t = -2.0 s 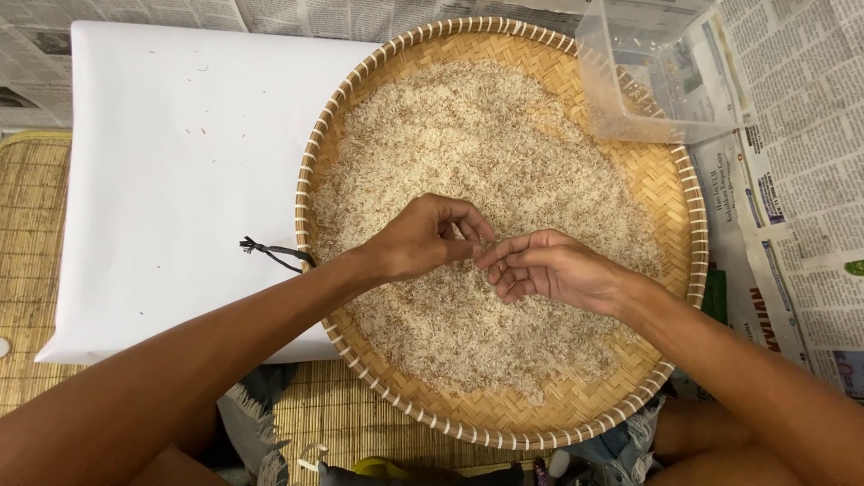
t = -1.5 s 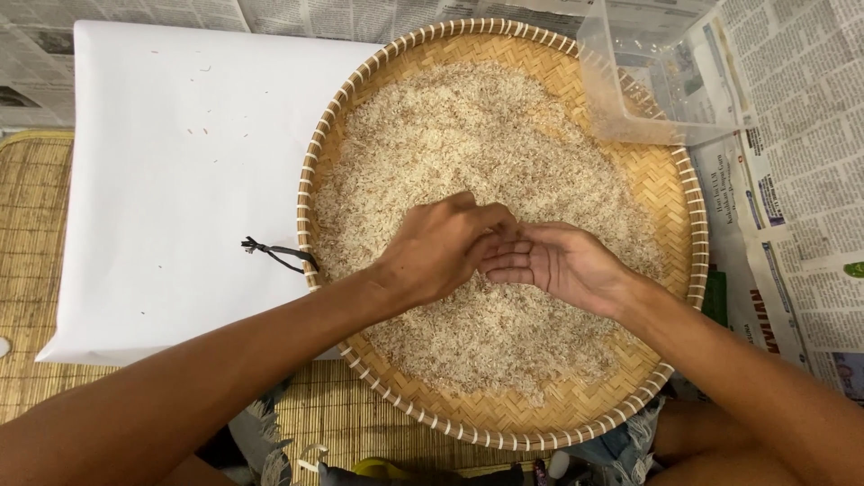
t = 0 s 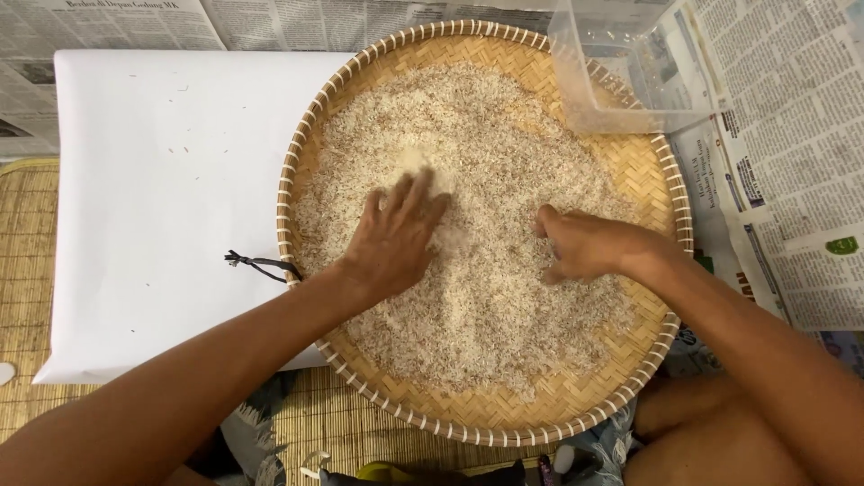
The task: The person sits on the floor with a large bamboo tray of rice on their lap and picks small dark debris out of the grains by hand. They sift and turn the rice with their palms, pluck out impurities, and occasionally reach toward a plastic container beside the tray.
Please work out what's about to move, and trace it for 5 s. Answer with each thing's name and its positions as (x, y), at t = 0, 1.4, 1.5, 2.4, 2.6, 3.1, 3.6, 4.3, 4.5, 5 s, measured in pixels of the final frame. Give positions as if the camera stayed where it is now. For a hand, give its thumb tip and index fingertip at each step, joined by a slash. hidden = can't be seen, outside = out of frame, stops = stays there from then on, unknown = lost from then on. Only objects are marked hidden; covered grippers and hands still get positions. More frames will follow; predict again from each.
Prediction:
left hand: (424, 247)/(441, 197) (440, 282)/(443, 271) (435, 285)/(437, 272) (436, 270)/(431, 270) (431, 264)/(430, 265) (428, 249)/(426, 256) (429, 224)/(419, 227) (472, 288)/(477, 284) (462, 319)/(476, 315) (420, 219)/(427, 217)
right hand: (550, 277)/(543, 233) (517, 298)/(515, 289) (512, 299)/(514, 285) (496, 274)/(491, 275) (483, 281)/(478, 282) (492, 268)/(488, 273) (493, 228)/(492, 237) (637, 98)/(627, 73) (541, 196)/(528, 186) (510, 248)/(513, 250)

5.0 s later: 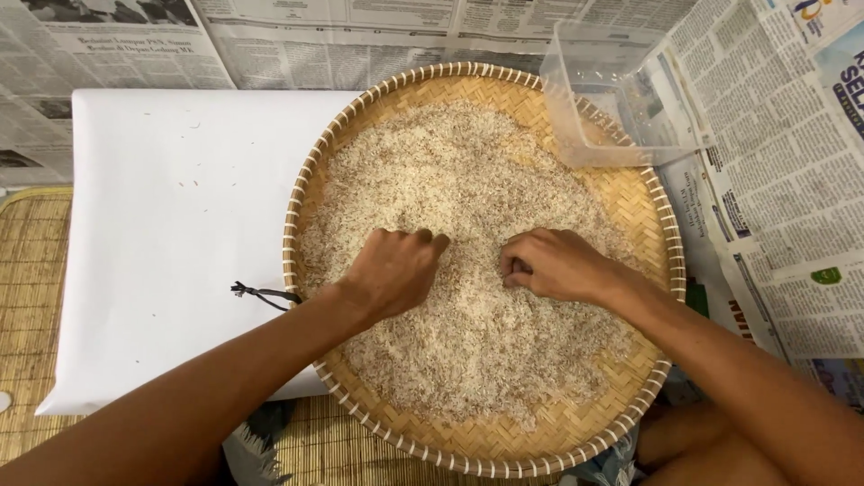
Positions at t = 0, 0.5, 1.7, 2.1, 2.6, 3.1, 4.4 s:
left hand: (424, 252)/(431, 250) (420, 258)/(434, 251) (409, 245)/(420, 227) (420, 250)/(432, 240) (451, 297)/(455, 295) (420, 255)/(431, 248) (420, 251)/(433, 248)
right hand: (511, 280)/(515, 281) (525, 243)/(521, 250) (531, 283)/(514, 247) (513, 266)/(484, 252) (519, 271)/(504, 270) (493, 310)/(493, 311) (503, 302)/(487, 299)

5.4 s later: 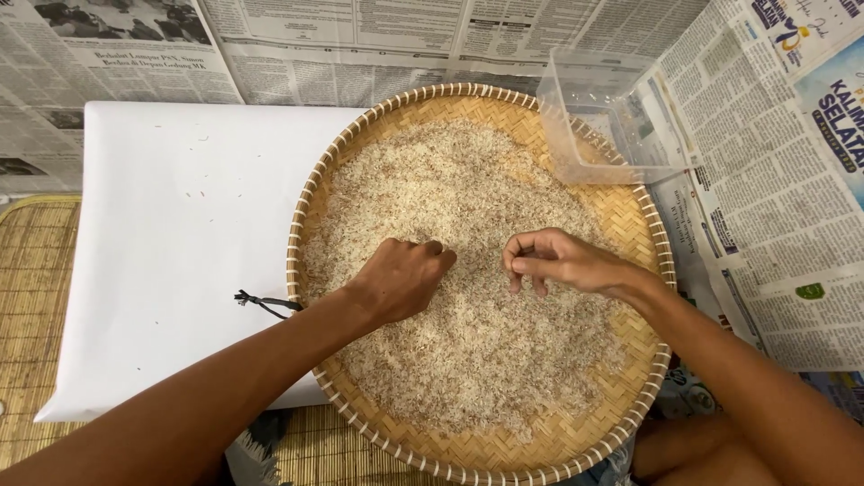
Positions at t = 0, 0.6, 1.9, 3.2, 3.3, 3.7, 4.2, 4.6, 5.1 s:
rice grains: (463, 275) (457, 280) (464, 269) (470, 265) (471, 264) (481, 266) (483, 270) stops
left hand: (426, 265)/(438, 265) (452, 297)/(462, 296) (463, 240)/(442, 173) (480, 176)/(456, 212) (462, 180)/(489, 201) (440, 180)/(492, 196) (446, 138)/(518, 138) (479, 150)/(541, 157) (483, 143)/(536, 134)
right hand: (515, 266)/(509, 275) (640, 132)/(644, 113) (463, 231)/(489, 189) (515, 211)/(517, 209) (514, 213)/(514, 212) (542, 201)/(531, 189) (546, 193)/(535, 197) (588, 190)/(559, 173) (559, 203)/(546, 180)

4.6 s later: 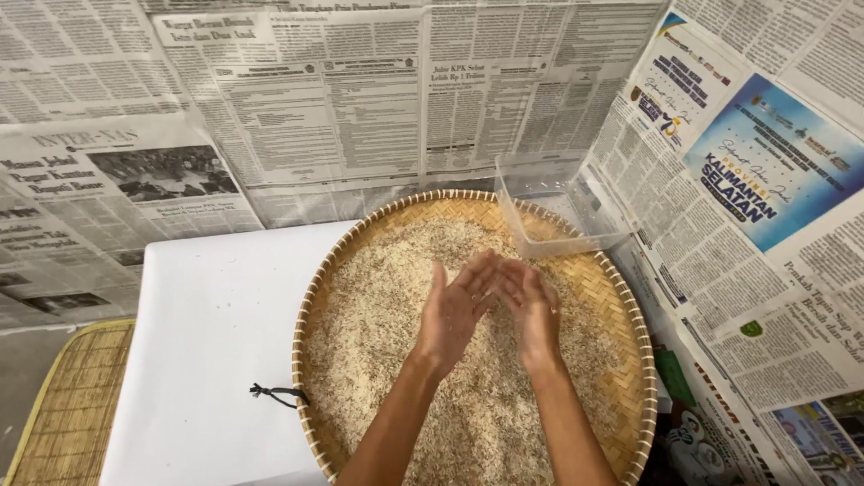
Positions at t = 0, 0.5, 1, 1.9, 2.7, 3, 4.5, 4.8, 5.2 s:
left hand: (428, 253)/(488, 249) (427, 249)/(478, 233) (400, 247)/(457, 227) (407, 254)/(477, 235) (380, 251)/(446, 233) (395, 256)/(457, 243) (391, 257)/(474, 247) (396, 256)/(478, 253) (417, 253)/(483, 261)
right hand: (533, 269)/(510, 259) (513, 283)/(500, 266) (488, 279)/(480, 262) (468, 298)/(469, 295) (445, 330)/(440, 322) (450, 328)/(444, 322) (490, 253)/(489, 248) (474, 262)/(471, 258) (541, 199)/(540, 201)

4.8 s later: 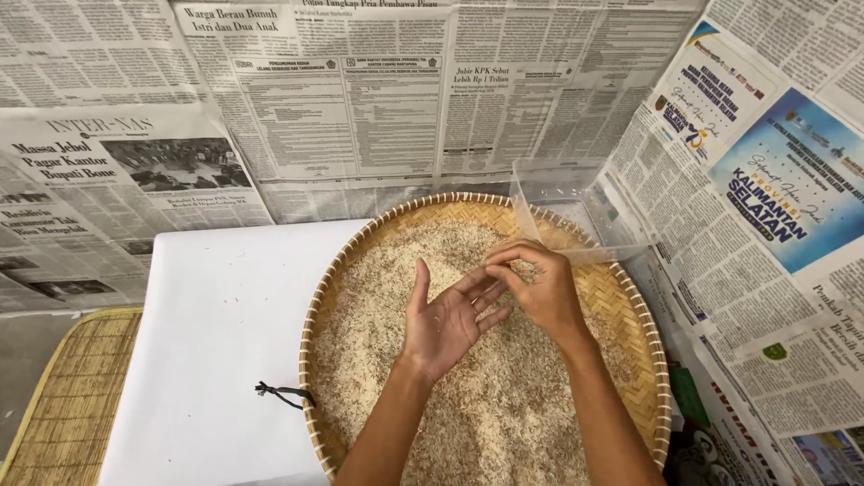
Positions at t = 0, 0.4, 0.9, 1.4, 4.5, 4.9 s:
rice grains: (475, 356) (475, 356) (475, 356) (475, 356) (433, 332) (459, 336)
left hand: (412, 261)/(494, 261) (434, 258)/(499, 269) (418, 249)/(508, 273) (452, 263)/(454, 253) (421, 300)/(393, 275) (445, 305)/(407, 280)
right hand: (490, 270)/(488, 266) (563, 210)/(561, 212) (480, 294)/(471, 283) (581, 227)/(578, 196) unknown

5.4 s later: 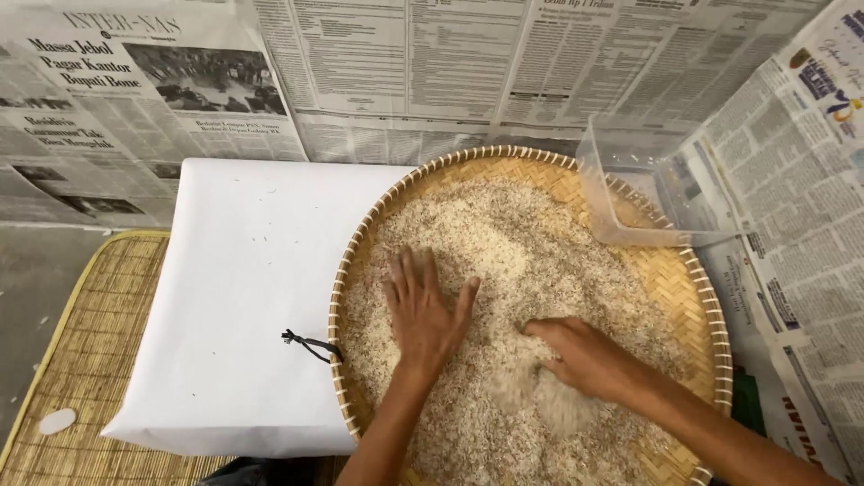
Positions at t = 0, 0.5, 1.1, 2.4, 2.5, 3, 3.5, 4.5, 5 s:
left hand: (473, 282)/(424, 247) (572, 333)/(556, 316) (508, 306)/(514, 274) (521, 304)/(485, 256) (522, 302)/(485, 256) (523, 298)/(486, 250) (529, 308)/(499, 247) (531, 308)/(506, 257) (530, 305)/(501, 254)
right hand: (553, 360)/(519, 338) (599, 349)/(583, 346) (591, 325)/(582, 322) (623, 215)/(616, 198) (639, 212)/(632, 192) (638, 235)/(617, 213) (586, 274)/(578, 269) (584, 278)/(574, 262) (591, 280)/(580, 272)

